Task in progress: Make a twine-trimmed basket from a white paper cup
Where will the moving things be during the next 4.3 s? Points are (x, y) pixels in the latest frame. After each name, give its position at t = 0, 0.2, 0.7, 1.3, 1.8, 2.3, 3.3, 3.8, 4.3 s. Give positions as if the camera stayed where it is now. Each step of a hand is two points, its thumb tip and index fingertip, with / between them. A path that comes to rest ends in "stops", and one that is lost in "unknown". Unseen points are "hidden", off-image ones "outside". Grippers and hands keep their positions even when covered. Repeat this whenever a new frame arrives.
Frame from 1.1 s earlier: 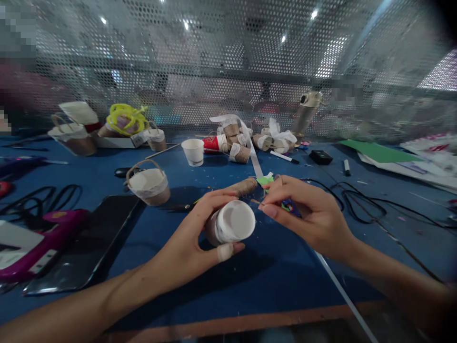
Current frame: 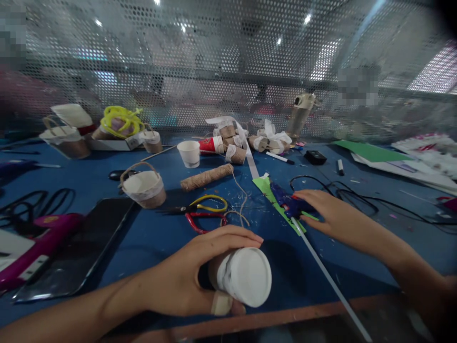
white printed paper cup: (241, 275) (241, 269) (237, 258) (233, 246) (223, 233) (224, 233) (229, 246) (228, 250) (228, 251)
blue hot glue gun: (291, 203) (292, 204) (292, 206) (298, 191) (294, 181) (302, 224) (304, 243) (305, 257) (304, 259)
left hand: (240, 323)/(268, 251) (240, 315)/(264, 248) (244, 298)/(257, 238) (243, 270)/(244, 223) (236, 235)/(234, 211) (237, 235)/(233, 212) (240, 237)/(245, 227) (237, 234)/(248, 242) (236, 231)/(247, 246)
right hand: (302, 215)/(293, 196) (299, 215)/(292, 199) (304, 215)/(295, 207) (300, 203)/(293, 192) (274, 197)/(281, 197) (281, 226)/(295, 232) (278, 230)/(295, 239) (285, 222)/(295, 240) (293, 224)/(297, 240)

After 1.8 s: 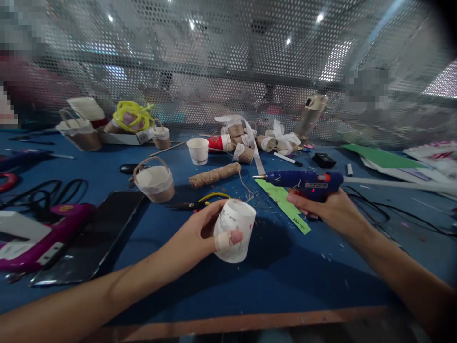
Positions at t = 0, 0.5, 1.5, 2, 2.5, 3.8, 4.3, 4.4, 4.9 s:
white printed paper cup: (233, 231) (234, 230) (240, 244) (240, 247) (240, 248) (237, 238) (236, 229) stops
blue hot glue gun: (306, 183) (314, 226) (316, 246) (316, 260) (316, 261) hidden hidden hidden (320, 260)
left hand: (248, 233)/(244, 209) (248, 233)/(243, 211) (252, 235)/(255, 226) (249, 232)/(259, 241) (249, 229)/(258, 245) (252, 232)/(250, 218) (247, 234)/(240, 208) stops
right hand: (285, 198)/(292, 199) (291, 228)/(306, 234) (289, 231)/(307, 241) (297, 224)/(306, 242) (306, 225)/(309, 242) unknown

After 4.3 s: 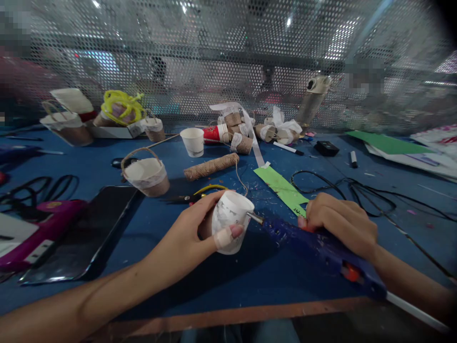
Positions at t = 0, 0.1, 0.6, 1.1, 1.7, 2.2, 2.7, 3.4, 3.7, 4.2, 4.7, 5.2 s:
white printed paper cup: (231, 222) (231, 221) (230, 221) (231, 223) (230, 223) (230, 226) (227, 224) (233, 248) (229, 240) (229, 226) (228, 230) (230, 233)
blue hot glue gun: hidden hidden (322, 252) (323, 252) (316, 252) (310, 252) (295, 191) stops
left hand: (243, 227)/(236, 200) (244, 227)/(236, 198) (242, 227)/(235, 198) (242, 228)/(238, 202) (243, 225)/(239, 202) (241, 212)/(243, 212) (230, 208)/(243, 209) (235, 256)/(253, 214) (232, 245)/(245, 201) (237, 226)/(238, 194) (240, 225)/(234, 192) (239, 227)/(235, 200)

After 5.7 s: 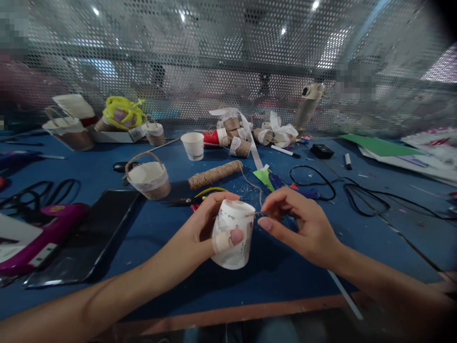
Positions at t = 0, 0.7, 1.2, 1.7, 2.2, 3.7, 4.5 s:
left hand: (244, 231)/(238, 203) (251, 235)/(243, 205) stops
right hand: (258, 225)/(265, 216) (256, 229)/(255, 223) (256, 228)/(256, 225) (257, 228)/(257, 225) (258, 228)/(256, 225) (257, 230)/(258, 228) (261, 227)/(254, 220)

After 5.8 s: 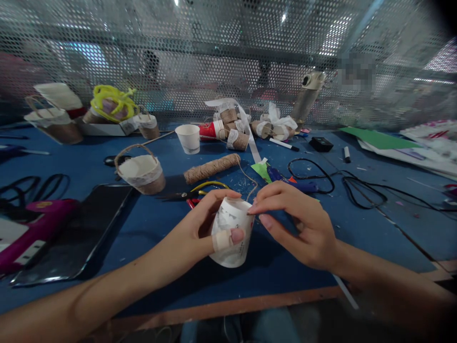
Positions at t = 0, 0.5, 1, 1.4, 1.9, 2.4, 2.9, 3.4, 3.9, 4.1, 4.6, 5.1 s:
left hand: (246, 230)/(240, 200) (246, 223)/(239, 200) (243, 212)/(239, 202) (245, 217)/(238, 200) (248, 227)/(241, 203) (244, 222)/(238, 200) stops
right hand: (266, 217)/(252, 217) (267, 222)/(246, 221) (259, 217)/(244, 212) (264, 218)/(247, 209) (260, 214)/(254, 213) (262, 218)/(248, 213) (258, 218)/(248, 211) (255, 222)/(247, 213) (256, 222)/(248, 213) (258, 220)/(248, 212) (258, 220)/(247, 210) (258, 223)/(246, 208)

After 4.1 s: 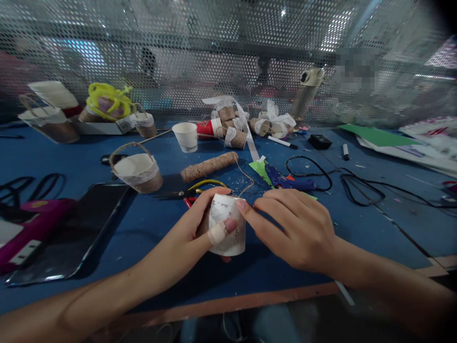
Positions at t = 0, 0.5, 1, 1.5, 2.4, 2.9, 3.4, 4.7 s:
left hand: (241, 217)/(234, 197) (241, 217)/(234, 198) (240, 218)/(235, 199) (242, 221)/(236, 200) (241, 224)/(235, 199) (240, 222)/(233, 197) (240, 229)/(234, 197) (236, 212)/(230, 192)
right hand: (254, 219)/(244, 210) (254, 219)/(243, 209) (254, 221)/(242, 206) (256, 218)/(243, 206) (258, 217)/(243, 209) (260, 214)/(241, 207) (267, 220)/(246, 213) (258, 219)/(240, 204)

